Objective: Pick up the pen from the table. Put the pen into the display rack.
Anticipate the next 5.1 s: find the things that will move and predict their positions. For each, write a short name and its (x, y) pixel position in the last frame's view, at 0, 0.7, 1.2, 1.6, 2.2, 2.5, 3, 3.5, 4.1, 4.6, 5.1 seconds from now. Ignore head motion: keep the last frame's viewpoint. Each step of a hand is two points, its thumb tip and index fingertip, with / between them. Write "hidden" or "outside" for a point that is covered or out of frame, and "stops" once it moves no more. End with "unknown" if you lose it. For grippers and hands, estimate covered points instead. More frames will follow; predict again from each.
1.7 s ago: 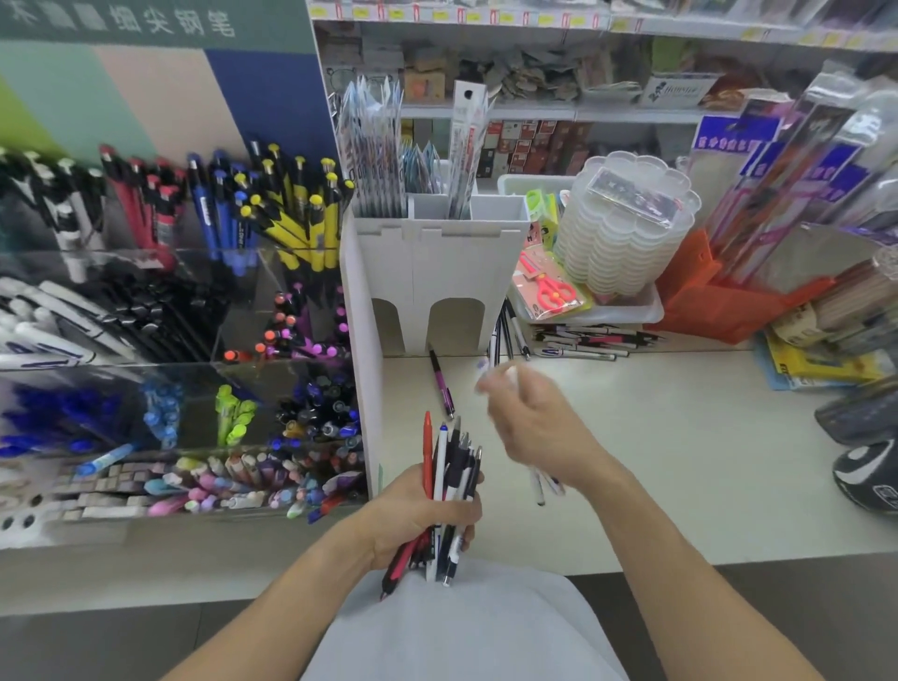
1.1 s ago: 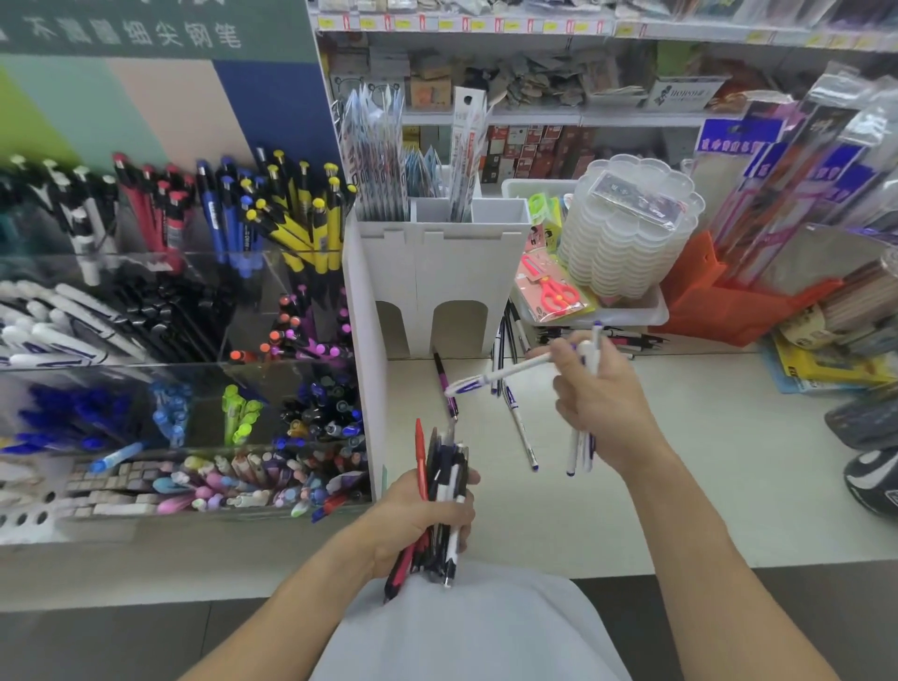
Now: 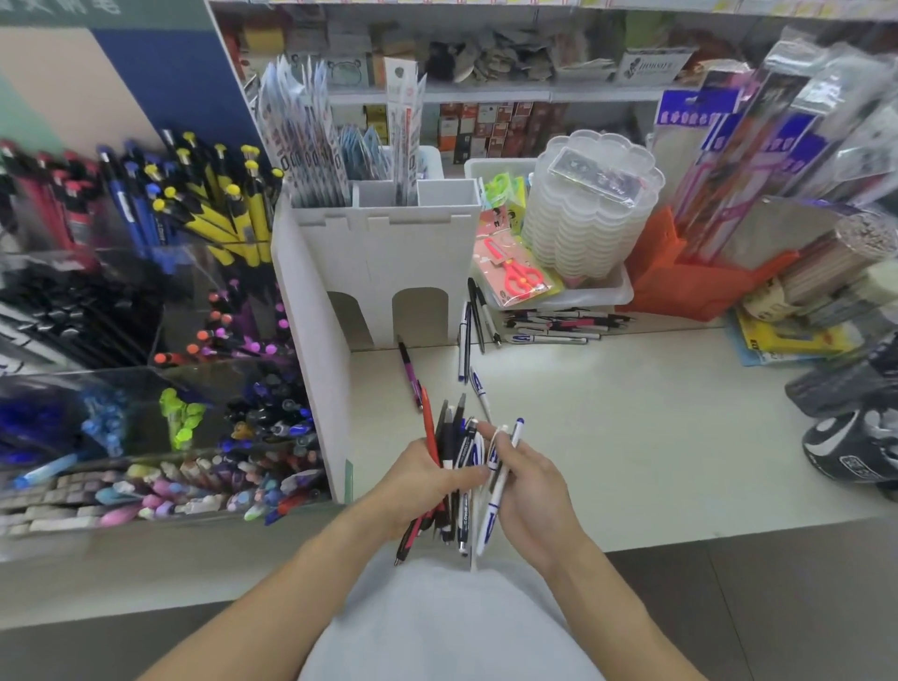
bunch of assorted pens: (443, 475) (437, 467) (426, 470) (419, 492) (390, 486) (168, 473) outside outside (122, 558) (195, 522) (249, 540)
pair of white pens with blue clips: (494, 489) (493, 530) (462, 488) (461, 508) (452, 475) (387, 322) outside hidden hidden hidden hidden
bunch of black-and-white click pens: hidden hidden hidden hidden hidden hidden hidden hidden (157, 565) (243, 480) (362, 473)
orange-red pen: (429, 438) (426, 433) (408, 432) (409, 459) (377, 445) (104, 451) outside outside (79, 533) (151, 507) (218, 525)
left hand: (489, 471)/(487, 455) (488, 470)/(464, 452) (474, 455)/(472, 456) (465, 503)/(453, 490) (441, 491)/(431, 474) (242, 437)/(221, 427) outside outside/(15, 482) (150, 538)/(194, 509) (239, 489)/(257, 461) (289, 510)/(313, 478)
right hand: (496, 434)/(467, 429) (512, 532)/(507, 525) (470, 430)/(460, 407) (463, 459)/(465, 463) (435, 444)/(449, 455) (408, 263)/(417, 280) outside outside (162, 452)/(159, 443) (299, 515)/(270, 505) (351, 393)/(365, 427)

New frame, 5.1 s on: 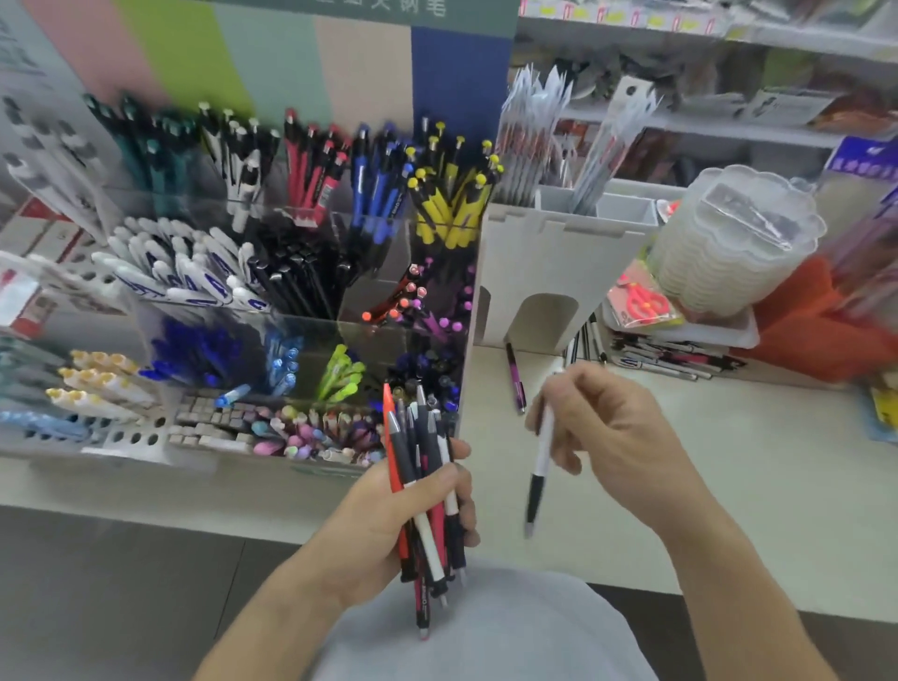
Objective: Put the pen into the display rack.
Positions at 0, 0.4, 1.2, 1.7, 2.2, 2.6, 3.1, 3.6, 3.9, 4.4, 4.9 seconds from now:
bunch of assorted pens: (421, 494) (447, 507) (426, 492) (416, 459) (419, 473) (402, 466) (344, 430) (206, 421) (194, 398) (206, 392) (222, 403)
bunch of black-and-white click pens: (542, 456) (503, 488) (526, 420) (473, 486) (503, 450) (471, 481) (439, 433) (309, 147) (200, 128) (217, 126) hidden
bunch of pink-and-black pens: hidden hidden hidden hidden hidden hidden hidden (245, 446) (221, 431) (218, 425) (229, 438)
orange-red pen: (396, 475) (422, 485) (395, 467) (384, 447) (394, 458) (370, 450) (318, 436) (164, 426) (162, 393) (181, 379) (195, 390)
blue and clear pen: hidden hidden hidden hidden hidden hidden (344, 383) (211, 388) (222, 381) (230, 376) (246, 391)
left hand: (466, 475)/(473, 451) (492, 491)/(504, 491) (422, 428)/(454, 455) (414, 402)/(442, 428) (463, 444)/(447, 443) (455, 431)/(453, 437) (407, 399)/(415, 408) (260, 380)/(241, 391) (253, 362)/(241, 361) (257, 362)/(263, 350) (263, 371)/(277, 360)
right hand: (549, 381)/(540, 415) (478, 440)/(482, 462) (554, 417)/(547, 411) (442, 504)/(446, 477) (514, 467)/(511, 438) (491, 497)/(484, 477) (460, 410)/(439, 428) (330, 111)/(340, 128) (166, 132)/(187, 118) (190, 154)/(211, 118) (194, 173)/(206, 119)

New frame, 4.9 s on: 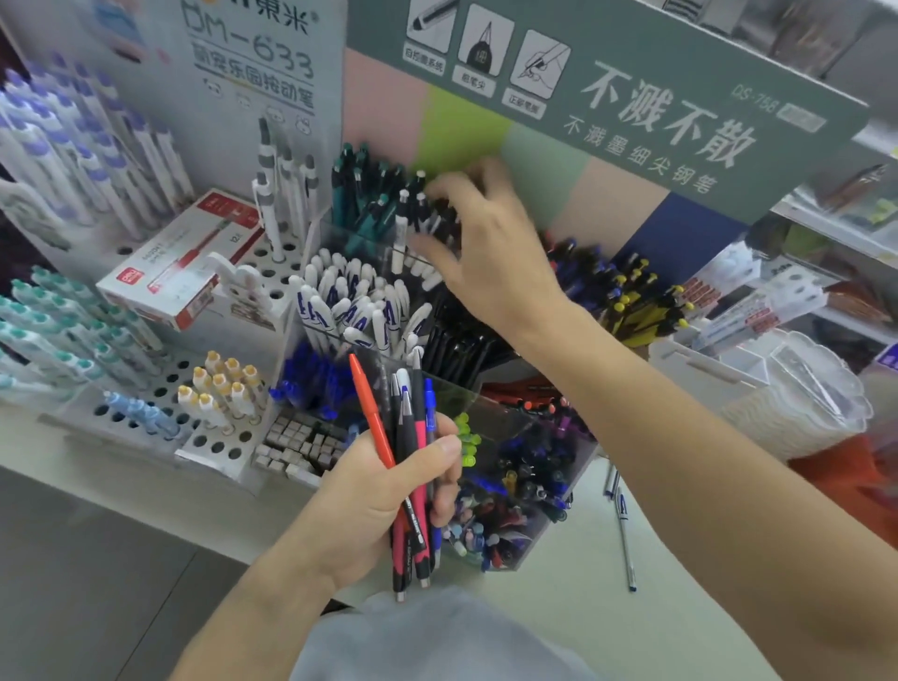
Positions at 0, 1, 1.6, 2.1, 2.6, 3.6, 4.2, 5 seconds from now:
bunch of assorted pens: (407, 466) (517, 608) (553, 652) (559, 661) (555, 653) (521, 609) (561, 636) (515, 584)
bunch of pink-and-black pens: (410, 506) (503, 631) (537, 666) (557, 673) (565, 659) (587, 610) (591, 577) (592, 605)
white pen with blue clip: hidden (535, 526) hidden hidden hidden (529, 567) (527, 553) (524, 534)
orange-red pen: (383, 447) (486, 572) (520, 612) (538, 628) (549, 625) (514, 591) (579, 619) (510, 570)
blue and clear pen: (432, 461) (560, 608) (596, 648) hidden hidden (552, 594) (543, 589) (529, 582)
slim black pen: hidden hidden hidden hidden hidden (525, 649) (564, 632) (503, 592)
left hand: (460, 447)/(463, 436) (558, 628)/(589, 581) (595, 666)/(626, 615) (612, 659)/(621, 607) (617, 659)/(599, 589) (553, 607)/(562, 571) (586, 625)/(587, 526) (559, 551)/(540, 545)
right hand: (415, 237)/(440, 195) (547, 530)/(549, 493) (572, 603)/(576, 542) (591, 612)/(588, 577) (591, 583)/(625, 593) (620, 559)/(603, 576) (552, 587)/(574, 577) (608, 556)/(588, 547)

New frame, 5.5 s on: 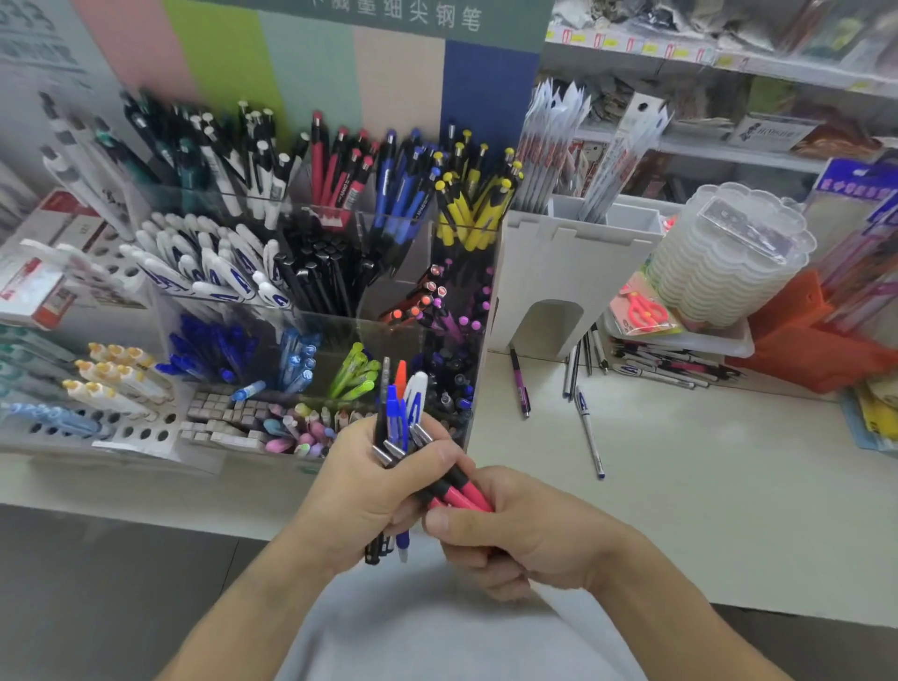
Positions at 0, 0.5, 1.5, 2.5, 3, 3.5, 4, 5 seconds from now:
bunch of assorted pens: (396, 456) (281, 414) (220, 333) (298, 366) (351, 429) (295, 418) (253, 427) (301, 387)
bunch of pink-and-black pens: (452, 484) (386, 428) (347, 93) (319, 169) stops
white pen with blue clip: (413, 407) (289, 395) (210, 295) (300, 336) (389, 391) (329, 193) (243, 268) hidden
orange-red pen: (398, 400) (264, 394) (203, 303) (304, 371) (368, 412) (302, 415) (268, 427) (311, 390)
blue and clear pen: (398, 463) (293, 419) (222, 337) (308, 375) (352, 444) (311, 417) (268, 417) (317, 374)
slim black pen: (379, 463) (256, 421) (227, 367) (290, 397) (332, 430) (285, 425) (240, 437) (290, 397)
left hand: (456, 445)/(450, 460) (366, 393)/(370, 395) (241, 283)/(256, 316) (305, 323)/(336, 305) (390, 398)/(432, 402) (306, 371)/(340, 363) (268, 390)/(289, 361) (288, 362)/(312, 349)
right hand: (422, 511)/(435, 529) (405, 398)/(397, 428) (345, 61)/(373, 63) (304, 152)/(286, 104) (399, 348)/(390, 323) (374, 170)/(385, 152) (247, 246)/(261, 243) (332, 419)/(329, 443)

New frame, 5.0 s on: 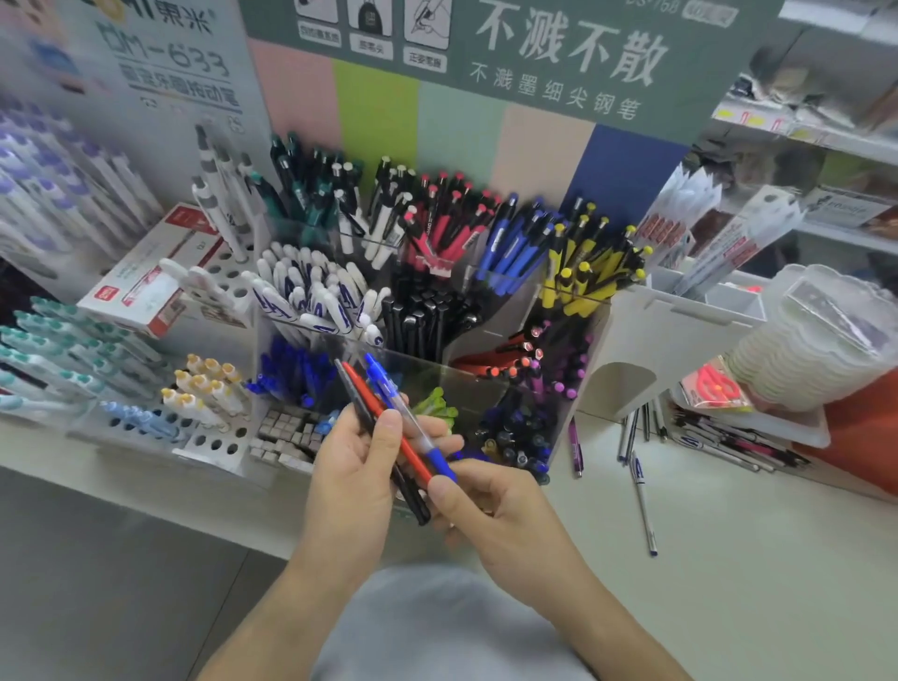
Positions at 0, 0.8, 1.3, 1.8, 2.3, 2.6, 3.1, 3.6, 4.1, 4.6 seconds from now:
orange-red pen: (398, 435) (519, 371) (510, 328) (512, 340) (492, 358) (475, 347) (477, 344) stops
blue and clear pen: (413, 424) (345, 343) (416, 361) (367, 291) (357, 282) (405, 303) (454, 312) (538, 314) (354, 381) (301, 384)
slim black pen: (384, 444) (513, 386) (453, 352) (428, 341) (408, 331) (397, 326) (410, 357) (445, 322) hidden hidden
left hand: (390, 409)/(408, 396) (396, 374)/(389, 363) (454, 368)/(447, 362) (414, 297)/(404, 287) (401, 278)/(399, 263) (431, 318)/(425, 300) (440, 350)/(461, 291) (429, 346)/(448, 314) (318, 433)/(272, 373) (316, 396)/(302, 357)
right hand: (427, 475)/(415, 496) (577, 391)/(558, 384) (576, 335)/(556, 348) (501, 326)/(505, 304) (493, 363)/(502, 335) (501, 324)/(512, 288) (466, 287)/(475, 248) (561, 279)/(602, 259) (368, 383)/(373, 367) (307, 426)/(319, 363)

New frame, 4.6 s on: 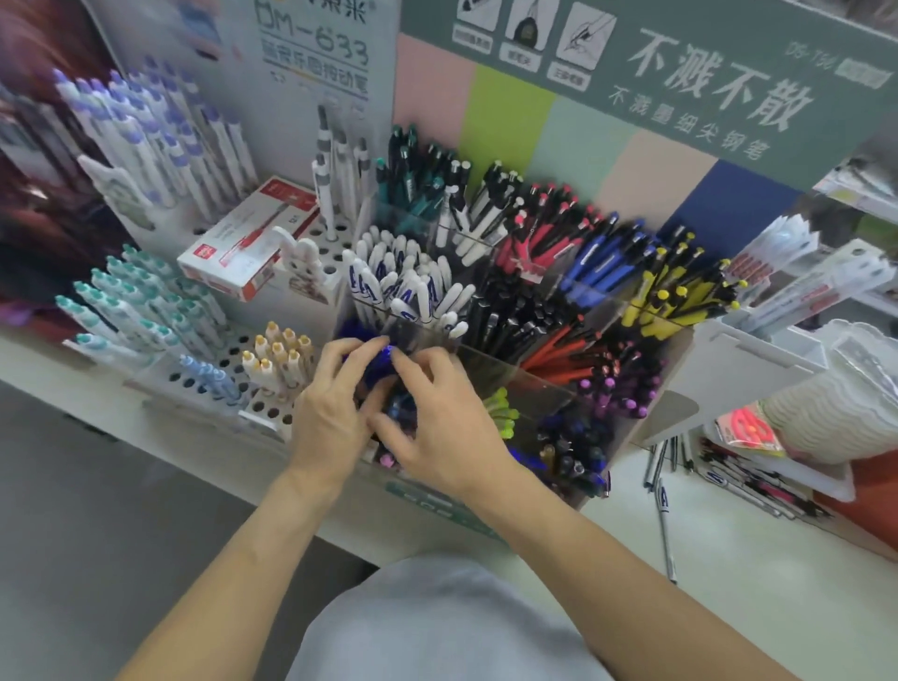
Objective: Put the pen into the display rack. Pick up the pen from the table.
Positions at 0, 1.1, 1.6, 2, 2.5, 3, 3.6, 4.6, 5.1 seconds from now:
purple and black pen: (608, 465) (608, 465) (608, 465) (608, 465) (608, 465) (641, 449) (664, 479) (671, 517) hidden
white pen with blue clip: (665, 531) (665, 531) (665, 531) (665, 531) (720, 533) (711, 497) (706, 470) hidden hidden
white pen with blue clip: (654, 463) (654, 463) (654, 463) (654, 463) (654, 463) (667, 443) (682, 459) (678, 500) (679, 514)
handful of white, black and pink pens: (755, 486) (755, 486) (755, 486) (755, 486) (755, 486) (749, 484) (730, 487) (695, 530) (681, 536)
teal and black pen: hidden hidden hidden hidden hidden hidden (799, 573) (812, 613) (809, 603)
black-and-white click pen: hidden hidden hidden hidden hidden hidden (826, 516) (848, 563) (848, 563)
left hand: (384, 379)/(378, 340) (393, 389)/(387, 353) (419, 403)/(404, 359) (658, 525)/(663, 521) (633, 474)/(590, 459) (657, 464)/(626, 465) (651, 487)/(668, 497) (695, 546)/(671, 553) (688, 556)/(652, 515)
right hand: (378, 407)/(394, 348) (419, 401)/(428, 358) (542, 427)/(544, 409) (662, 554)/(685, 543) (729, 577)/(725, 567) (726, 508)/(765, 474) (714, 494)/(747, 490) (708, 531)/(682, 549) (781, 604)/(775, 603)

